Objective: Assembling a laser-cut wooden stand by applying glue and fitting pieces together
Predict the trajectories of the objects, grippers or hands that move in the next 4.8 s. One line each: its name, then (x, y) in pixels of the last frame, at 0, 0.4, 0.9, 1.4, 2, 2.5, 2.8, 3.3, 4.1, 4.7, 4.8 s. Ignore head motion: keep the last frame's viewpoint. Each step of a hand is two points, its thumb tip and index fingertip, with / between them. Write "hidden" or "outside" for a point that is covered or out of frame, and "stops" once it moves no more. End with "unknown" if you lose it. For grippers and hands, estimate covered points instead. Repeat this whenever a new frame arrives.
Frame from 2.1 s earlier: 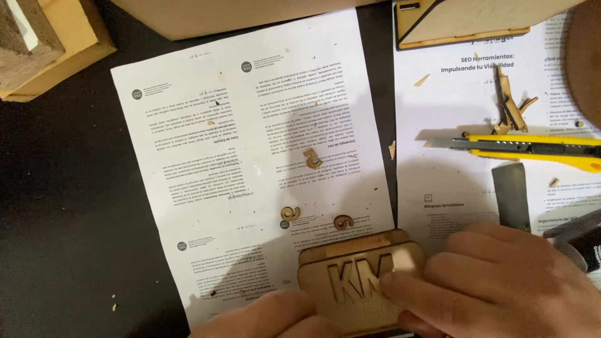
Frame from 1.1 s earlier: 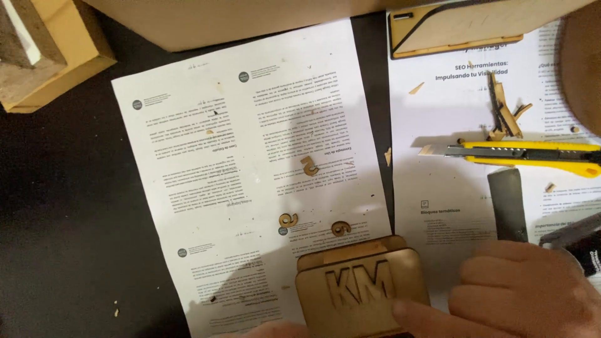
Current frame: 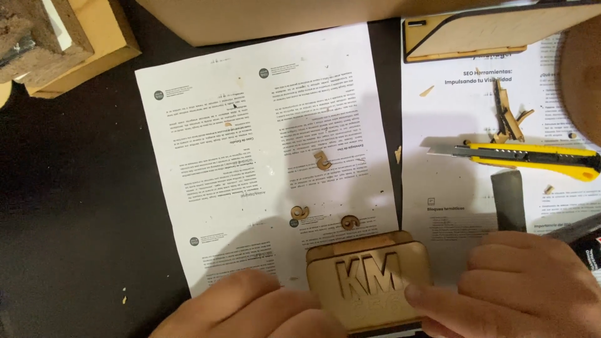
thin wooden glue applicator stick: hidden hidden outside outside outside outside outside outside (551, 303) (557, 307) (559, 309)
right hand: (417, 320)/(412, 282) (413, 315)/(410, 280) (426, 305)/(409, 284) (467, 327)/(452, 313) outside outside outside outside (571, 334)/(561, 327) (578, 336)/(569, 333) (580, 337)/(570, 335)

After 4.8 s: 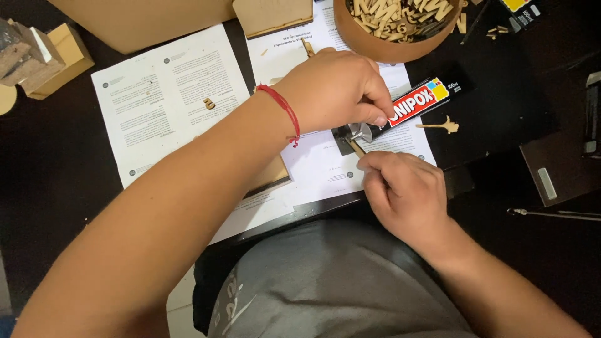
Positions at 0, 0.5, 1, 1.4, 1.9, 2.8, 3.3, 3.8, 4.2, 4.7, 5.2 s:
thin wooden glue applicator stick: (358, 150) (362, 145) (391, 118) (344, 119) (256, 117) (203, 94) (201, 91) (204, 87) (204, 92) (207, 93) (220, 96)
small wooden number 6: (201, 140) (201, 140) (201, 140) (201, 140) (198, 137) (176, 98) (171, 102) (173, 102) (175, 100) (173, 102) (179, 100)
left hand: (381, 120)/(385, 124) (380, 92)/(392, 96) (250, 65)/(261, 67) (199, 104)/(197, 98) (190, 128)/(200, 110) (172, 110)/(175, 94) (172, 113)/(161, 90) (173, 114)/(163, 92) (173, 114)/(164, 89) (171, 112)/(161, 91) (173, 114)/(168, 92)
right hand: (379, 168)/(366, 164) (384, 153)/(374, 148) (412, 136)/(401, 124) (360, 133)/(352, 116) (267, 116)/(266, 111) (210, 96)/(218, 88) (207, 89)/(205, 87) (213, 83)/(210, 81) (214, 86)/(209, 87) (216, 89)/(210, 89) (230, 89)/(227, 90)

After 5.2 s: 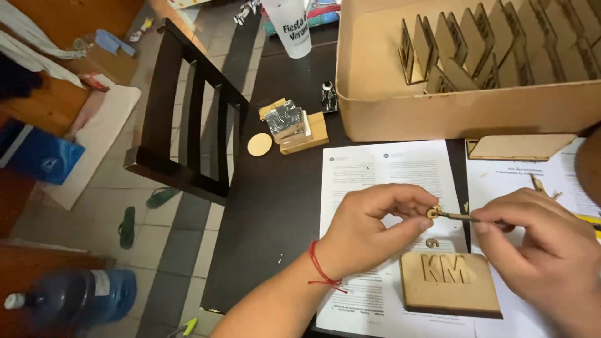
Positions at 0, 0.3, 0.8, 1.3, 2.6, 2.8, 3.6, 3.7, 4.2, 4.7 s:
right hand: (480, 216)/(478, 217) (473, 222)/(469, 219) (472, 224)/(468, 220) (472, 225)/(468, 223) (476, 225)/(473, 225) (475, 228)/(469, 227) (481, 228)/(477, 228) stops

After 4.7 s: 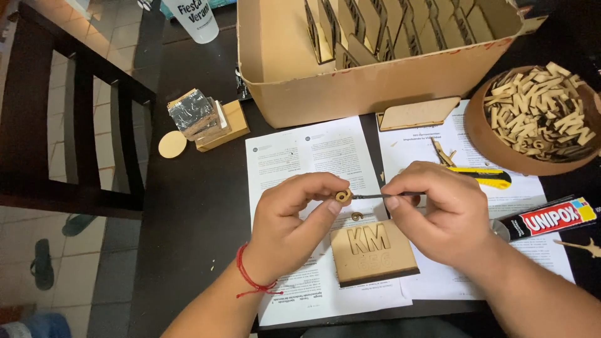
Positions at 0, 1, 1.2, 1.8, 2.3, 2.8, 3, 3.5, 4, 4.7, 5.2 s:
thin wooden glue applicator stick: (385, 195) (385, 191) (384, 189) (423, 165) (423, 175) (425, 179) (424, 181) (422, 182) (425, 185) (423, 186) (406, 178)
small wooden number 6: (344, 196) (348, 197) (344, 193) hidden hidden hidden hidden hidden hidden (365, 266) (365, 266)
left hand: (336, 201)/(345, 187) (350, 210)/(346, 190) (346, 204)/(344, 187) (357, 268)/(356, 274) (367, 259)/(353, 271) (361, 251)/(349, 270) (363, 253)/(353, 270) (367, 262)/(355, 273) (365, 254)/(351, 267) (351, 243)/(339, 251) (349, 247)/(345, 255)
right hand: (389, 195)/(386, 194) (387, 192)/(385, 192) (388, 190)/(386, 191) (425, 162)/(432, 156) (425, 174)/(434, 166) (426, 179)/(434, 171) (426, 181)/(436, 172) (422, 182)/(428, 174) (426, 185)/(436, 175) (425, 187)/(433, 175) (408, 181)/(413, 174)

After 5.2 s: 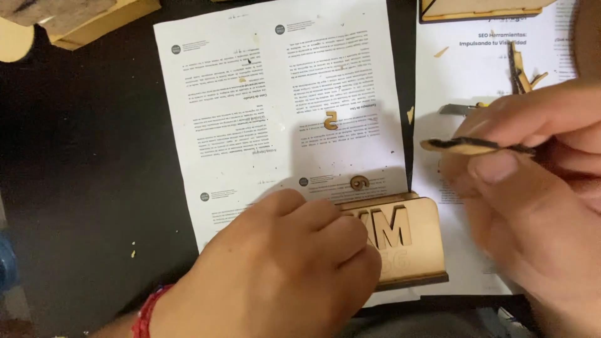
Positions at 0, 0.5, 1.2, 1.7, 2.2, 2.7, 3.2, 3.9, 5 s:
thin wooden glue applicator stick: (479, 146) (480, 151) (444, 113) (416, 132) (413, 134) (412, 134) (417, 145) (409, 144) (411, 139)
small wooden number 5: (331, 120) (331, 120) (331, 122) (333, 129) (343, 133) (343, 133) (348, 138) stops
left hand: (350, 258)/(343, 273) (357, 258)/(345, 274) (326, 152)/(342, 114) (337, 159)/(349, 126) (345, 167)/(352, 115) (345, 165)/(350, 129) (352, 171)/(356, 123) (352, 171)/(357, 129) (356, 177)/(364, 132)
right hand: (484, 155)/(496, 138) (490, 159)/(498, 138) (449, 119)/(450, 118) (417, 140)/(418, 136) (415, 141)/(414, 138) (417, 140)/(414, 146) (420, 151)/(417, 159) (413, 152)/(410, 156) (416, 147)/(410, 147)

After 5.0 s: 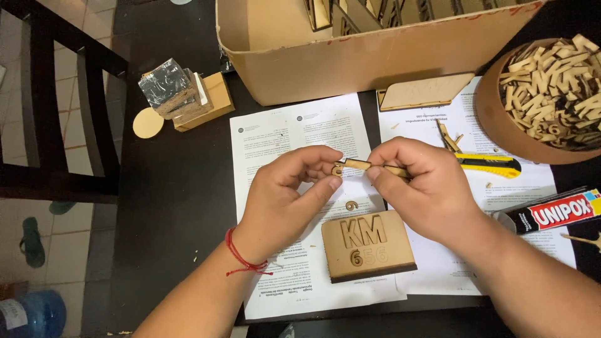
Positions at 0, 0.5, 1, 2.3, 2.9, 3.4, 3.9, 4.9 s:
thin wooden glue applicator stick: (371, 166) (375, 165) (372, 170) (361, 180) (360, 183) (358, 191) stops
left hand: (337, 181)/(339, 157) (333, 179)/(336, 157) (335, 183)/(339, 161) (329, 188)/(343, 173) (333, 191)/(346, 175) (343, 200)/(355, 184) stops
right hand: (374, 170)/(372, 171) (379, 168)/(379, 171) (374, 174)/(373, 176) (362, 185)/(364, 190) (361, 189)/(363, 194) (358, 196)/(361, 195) stops

